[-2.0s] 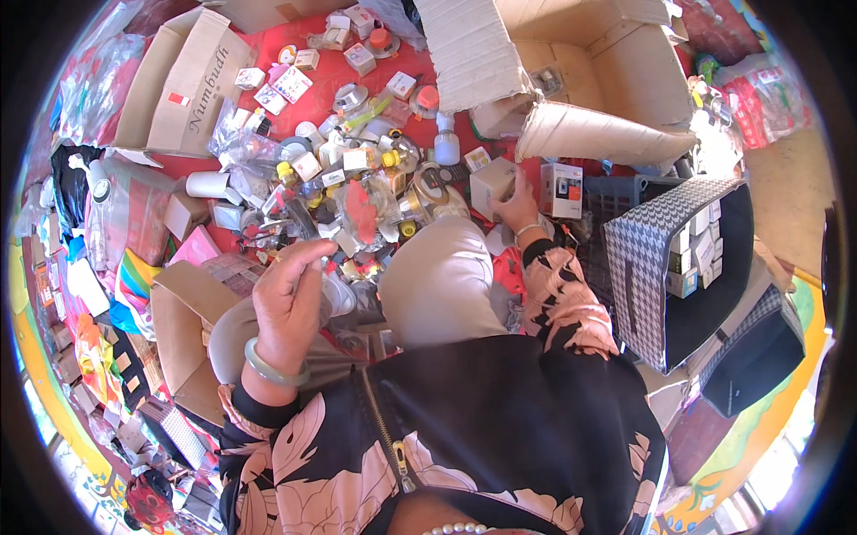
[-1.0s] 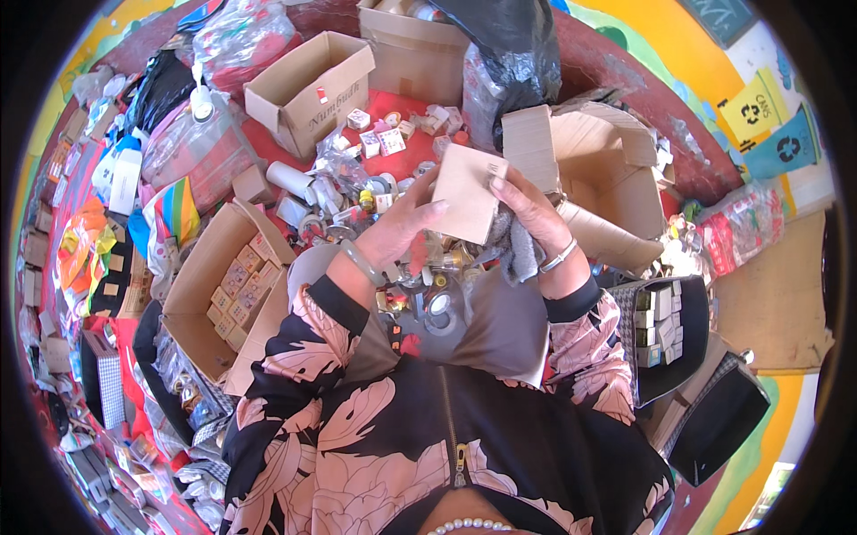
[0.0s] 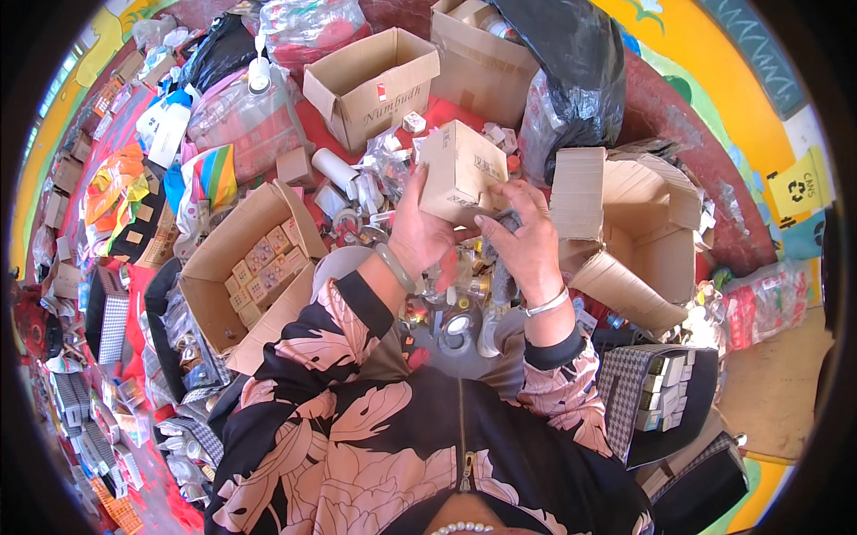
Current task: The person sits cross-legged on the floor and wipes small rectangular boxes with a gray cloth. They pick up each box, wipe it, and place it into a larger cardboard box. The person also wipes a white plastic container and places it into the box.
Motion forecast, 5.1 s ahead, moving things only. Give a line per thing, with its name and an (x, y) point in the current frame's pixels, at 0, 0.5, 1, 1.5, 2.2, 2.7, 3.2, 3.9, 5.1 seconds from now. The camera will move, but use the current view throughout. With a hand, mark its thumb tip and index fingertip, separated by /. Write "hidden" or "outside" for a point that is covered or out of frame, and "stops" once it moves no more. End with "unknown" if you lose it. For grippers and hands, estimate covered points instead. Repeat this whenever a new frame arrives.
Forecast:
small brown cardboard box: (462, 174) (463, 176) (470, 180) (480, 199) (481, 194) (478, 192) (456, 185) (487, 218) (479, 188)
gray cloth: (505, 261) (505, 263) (538, 249) (571, 234) (523, 280) (543, 272) (534, 274) (524, 277) (563, 266)
round white container in clear plastic wrap: hidden hidden hidden (495, 204) (494, 203) (492, 203) hidden hidden (573, 189)
left hand: (418, 167)/(469, 165) (422, 171)/(468, 169) (430, 169)/(471, 172) (433, 183)/(475, 187) (424, 177)/(471, 179) (419, 175)/(473, 183) (405, 175)/(448, 172) (463, 207)/(480, 204) (405, 172)/(456, 172)
right hand: (483, 221)/(499, 185) (486, 224)/(493, 209) (501, 222)/(499, 197) (576, 199)/(594, 174) (504, 215)/(529, 177) (541, 227)/(533, 175) (492, 228)/(489, 215) (525, 214)/(544, 188) (604, 211)/(585, 190)

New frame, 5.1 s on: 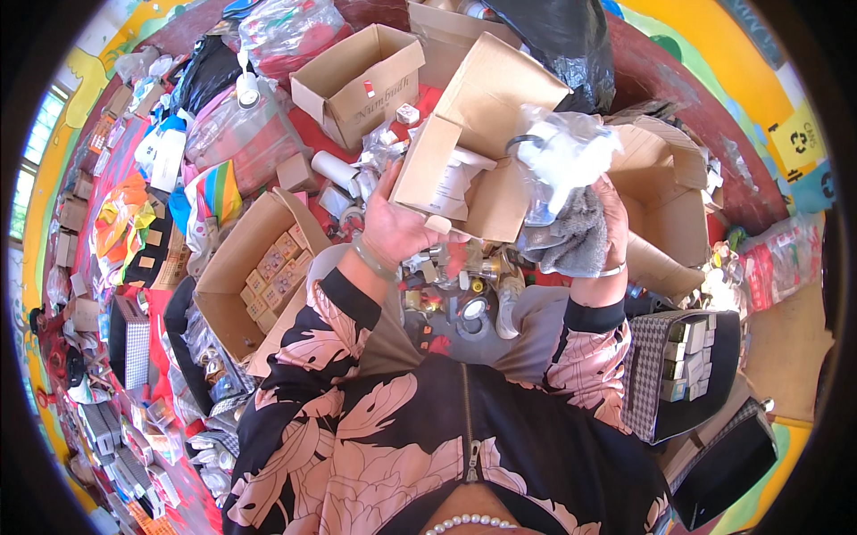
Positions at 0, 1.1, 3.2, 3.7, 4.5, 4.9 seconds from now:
small brown cardboard box: (466, 167) (433, 150) (162, 407) stops
gray cloth: (565, 237) (562, 242) (514, 375) (556, 349) (502, 281) (547, 317)
round white container in clear plastic wrap: (565, 156) (598, 168) (487, 334) (475, 317) (476, 342) (444, 313)
left hand: (394, 162)/(445, 155) (384, 160)/(434, 146) (455, 350)/(476, 303) (465, 334)/(458, 279) (471, 358)/(470, 314) (415, 321)/(439, 279)
right hand: (600, 175)/(579, 157) (620, 204)/(583, 183) (527, 317)/(515, 311) (600, 302)/(578, 300) (512, 271)/(514, 252) (564, 296)/(560, 277)

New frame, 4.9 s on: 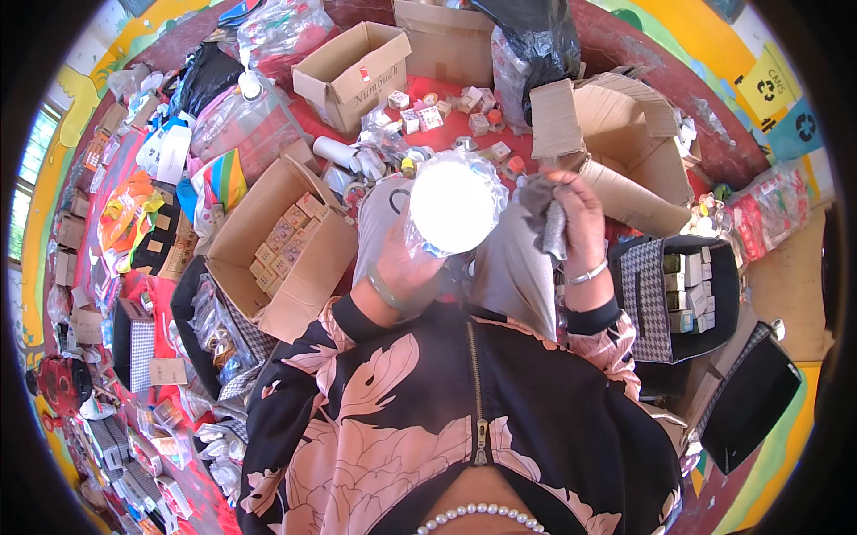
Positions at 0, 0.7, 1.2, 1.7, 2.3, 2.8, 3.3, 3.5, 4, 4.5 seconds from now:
gray cloth: (542, 211) (431, 227) (523, 253) (481, 203) (476, 192) (498, 228) (502, 222) (513, 218) (531, 195) (597, 203)
round white container in clear plastic wrap: (453, 205) (453, 208) (454, 210) (462, 219) (454, 190) (461, 188) (476, 229) (480, 224) (492, 202) (476, 218)
left hand: (428, 208)/(445, 181) (479, 261)/(483, 222) (471, 234)/(474, 188) (484, 236)/(482, 197) (449, 189)/(470, 182) (438, 182)/(462, 175) (490, 230)/(488, 187) (463, 202)/(489, 192) (499, 220)/(486, 195) (454, 235)/(457, 173)
right hand: (553, 190)/(546, 173) (449, 258)/(430, 230) (505, 206)/(506, 187) (487, 207)/(485, 178) (477, 222)/(463, 191) (501, 262)/(486, 250) (504, 213)/(503, 171) (509, 203)/(510, 181) (534, 182)/(547, 170) (641, 193)/(613, 164)

